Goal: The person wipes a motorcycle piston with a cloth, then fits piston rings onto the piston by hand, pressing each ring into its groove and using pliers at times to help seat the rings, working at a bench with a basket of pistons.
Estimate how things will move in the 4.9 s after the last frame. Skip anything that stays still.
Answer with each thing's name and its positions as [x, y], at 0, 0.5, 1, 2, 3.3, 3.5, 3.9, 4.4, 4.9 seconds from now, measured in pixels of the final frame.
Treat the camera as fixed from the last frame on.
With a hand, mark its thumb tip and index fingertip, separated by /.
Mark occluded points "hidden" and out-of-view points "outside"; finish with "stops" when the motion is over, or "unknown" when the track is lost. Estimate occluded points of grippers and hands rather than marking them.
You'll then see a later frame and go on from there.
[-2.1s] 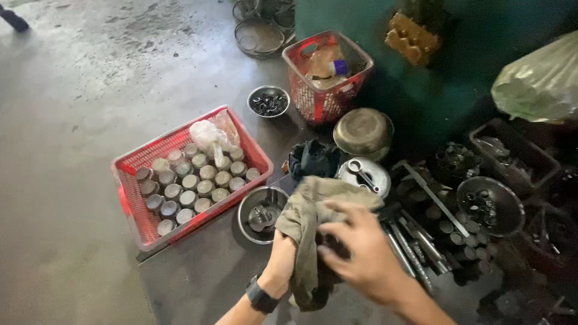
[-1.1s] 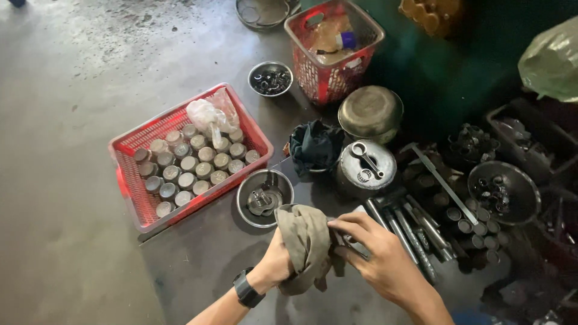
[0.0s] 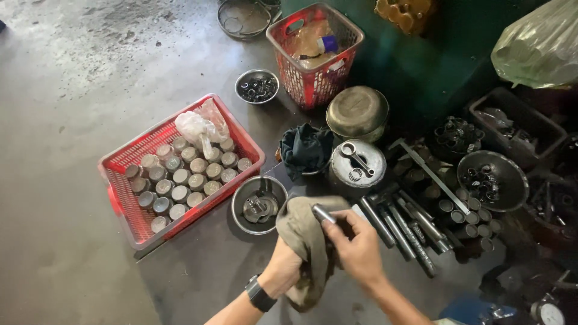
olive-grey cloth: [307, 242] [299, 232] [298, 245] [277, 227] hidden hidden hidden hidden hidden
short steel cylindrical pin: [324, 214] [316, 212] [327, 223] hidden hidden hidden hidden [337, 142] [337, 142]
left hand: [312, 227]/[313, 216] [303, 218]/[308, 211] [310, 229]/[313, 226] [288, 228]/[289, 219] unknown
right hand: [325, 223]/[320, 226] [335, 221]/[335, 211] [337, 237]/[325, 209] [337, 158]/[350, 153] unknown

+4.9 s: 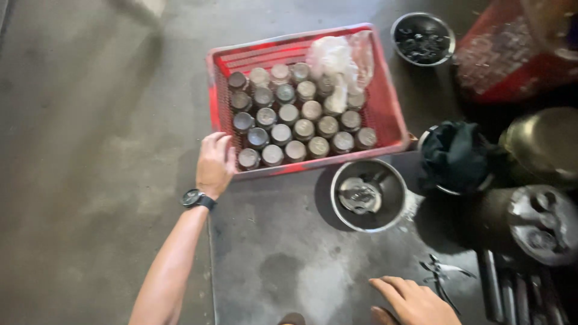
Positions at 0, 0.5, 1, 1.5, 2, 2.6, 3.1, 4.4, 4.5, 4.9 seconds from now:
small glass jar of rollers: [257, 139] [257, 134] [258, 129] [455, 284] [474, 317] [439, 323] outside outside outside [424, 315]
round grey jar lid: [257, 136] [257, 131] [260, 126] [466, 279] [492, 323] [499, 322] outside outside outside [438, 321]
left hand: [230, 147]/[226, 135] [255, 133]/[254, 115] [258, 139]/[255, 117] [465, 320]/[455, 227] outside/[496, 279] outside/[460, 304] outside/[471, 324] outside/[468, 322] outside/[465, 322] [406, 323]/[432, 311]
right hand: [378, 313]/[376, 279] [388, 301]/[382, 278] [412, 324]/[403, 307] outside/[468, 297] outside/[486, 305] outside/[496, 295] outside/[461, 310] outside outside outside/[442, 304]

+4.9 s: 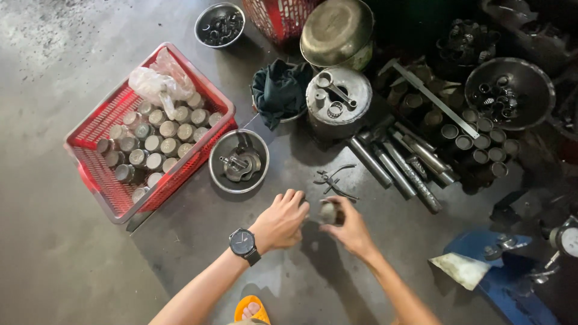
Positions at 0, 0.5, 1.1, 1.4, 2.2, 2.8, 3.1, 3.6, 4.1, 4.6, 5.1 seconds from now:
small glass jar of rollers: [301, 215] [308, 212] hidden hidden hidden [303, 210] [292, 206] [293, 194] [296, 193] hidden hidden
round grey jar lid: [330, 213] [321, 213] [320, 212] [320, 211] [316, 214] [316, 213] [321, 212] [329, 212] stops
ring-shaped roller bearing cage: [335, 109] [335, 109] [335, 109] [335, 109] [335, 109] [335, 109] [335, 109] [335, 109] [335, 109] [337, 110] [306, 176]
left hand: [296, 229]/[303, 208] [297, 233]/[305, 209] [294, 233]/[302, 213] [294, 231]/[300, 214] [294, 233]/[301, 213] [297, 229]/[302, 210] [300, 219]/[296, 189] [300, 203]/[287, 183] [301, 193]/[290, 168] [340, 125]/[339, 120] [306, 184]/[312, 174]
right hand: [321, 227]/[328, 199] [310, 227]/[312, 200] [307, 224]/[308, 199] [308, 223]/[309, 199] [305, 225]/[306, 200] [308, 226]/[310, 200] [317, 225]/[320, 200] [328, 224]/[337, 207] [319, 251]/[319, 248] [310, 234]/[309, 229] [335, 187]/[334, 188]

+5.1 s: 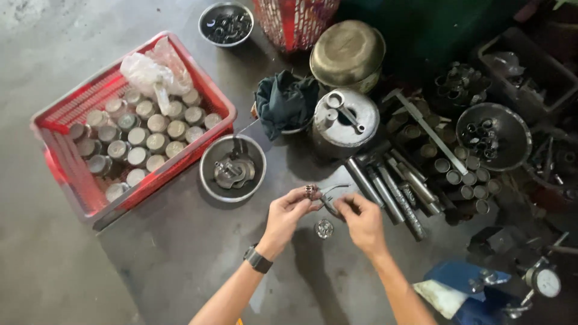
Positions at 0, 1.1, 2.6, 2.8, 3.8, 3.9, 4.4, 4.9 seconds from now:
ring-shaped roller bearing cage: [312, 191] [323, 214] [308, 220] [307, 218] [309, 221] [307, 220] [306, 222] [316, 226]
metal pliers: [330, 198] [330, 198] [330, 198] [330, 198] [330, 198] [327, 193] [348, 208] [338, 228]
left hand: [310, 199]/[316, 190] [315, 218]/[320, 206] [303, 216]/[309, 213] [302, 215]/[309, 212] [307, 220]/[312, 217] [303, 218]/[308, 215] [304, 217]/[310, 214] [313, 222]/[318, 220]
right hand: [337, 204]/[336, 205] [328, 211]/[329, 209] [328, 226]/[332, 222] [329, 218]/[333, 217] [322, 210]/[324, 212] [328, 200]/[330, 184] [345, 215]/[344, 209] [344, 237]/[347, 220]

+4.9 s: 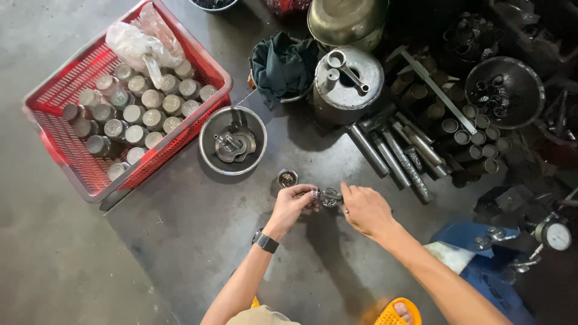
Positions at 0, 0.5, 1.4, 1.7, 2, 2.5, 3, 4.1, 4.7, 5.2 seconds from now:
ring-shaped roller bearing cage: [315, 196] [318, 196] [318, 197] [320, 198] [320, 198] [321, 197] [315, 196] [258, 197] [258, 207] [298, 195]
metal pliers: [338, 198] [337, 199] [337, 201] [336, 201] [337, 202] [336, 202] [358, 204] [373, 222] stops
left hand: [312, 192]/[317, 190] [314, 193]/[319, 191] [313, 194]/[318, 194] [315, 195]/[320, 194] [315, 195]/[319, 195] [315, 195]/[320, 194] [309, 193]/[313, 191] [258, 195]/[261, 189] [257, 204]/[259, 199] [296, 195]/[299, 191]
right hand: [344, 206]/[346, 189] [342, 207]/[344, 193] [344, 210]/[344, 189] [344, 207]/[346, 196] [341, 211]/[347, 207] [340, 209]/[347, 205] [366, 210]/[367, 203] [343, 189]/[339, 186] [314, 177]/[313, 172] [328, 203]/[328, 201]

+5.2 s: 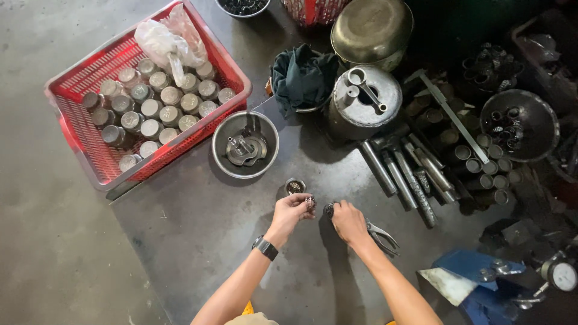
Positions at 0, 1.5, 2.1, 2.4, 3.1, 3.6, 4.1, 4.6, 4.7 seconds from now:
ring-shaped roller bearing cage: [310, 203] [326, 211] [323, 209] [325, 208] [335, 212] [340, 215] [336, 212] [348, 217] [345, 217]
metal pliers: [380, 237] [380, 237] [367, 219] [379, 226] [356, 219] [358, 222] [381, 220] [393, 235] [393, 235]
left hand: [308, 203]/[311, 199] [321, 207]/[326, 204] [321, 206]/[326, 205] [324, 206]/[329, 205] [332, 209]/[336, 208] [337, 213]/[341, 212] [332, 210]/[337, 209] [338, 217]/[347, 203] [337, 220]/[349, 203]
right hand: [338, 214]/[338, 212] [333, 208]/[333, 203] [359, 219]/[366, 207] [385, 239]/[393, 227] [361, 229]/[366, 214] [360, 230]/[368, 227] [386, 232]/[386, 224] [360, 204]/[343, 206] [359, 201]/[342, 202]

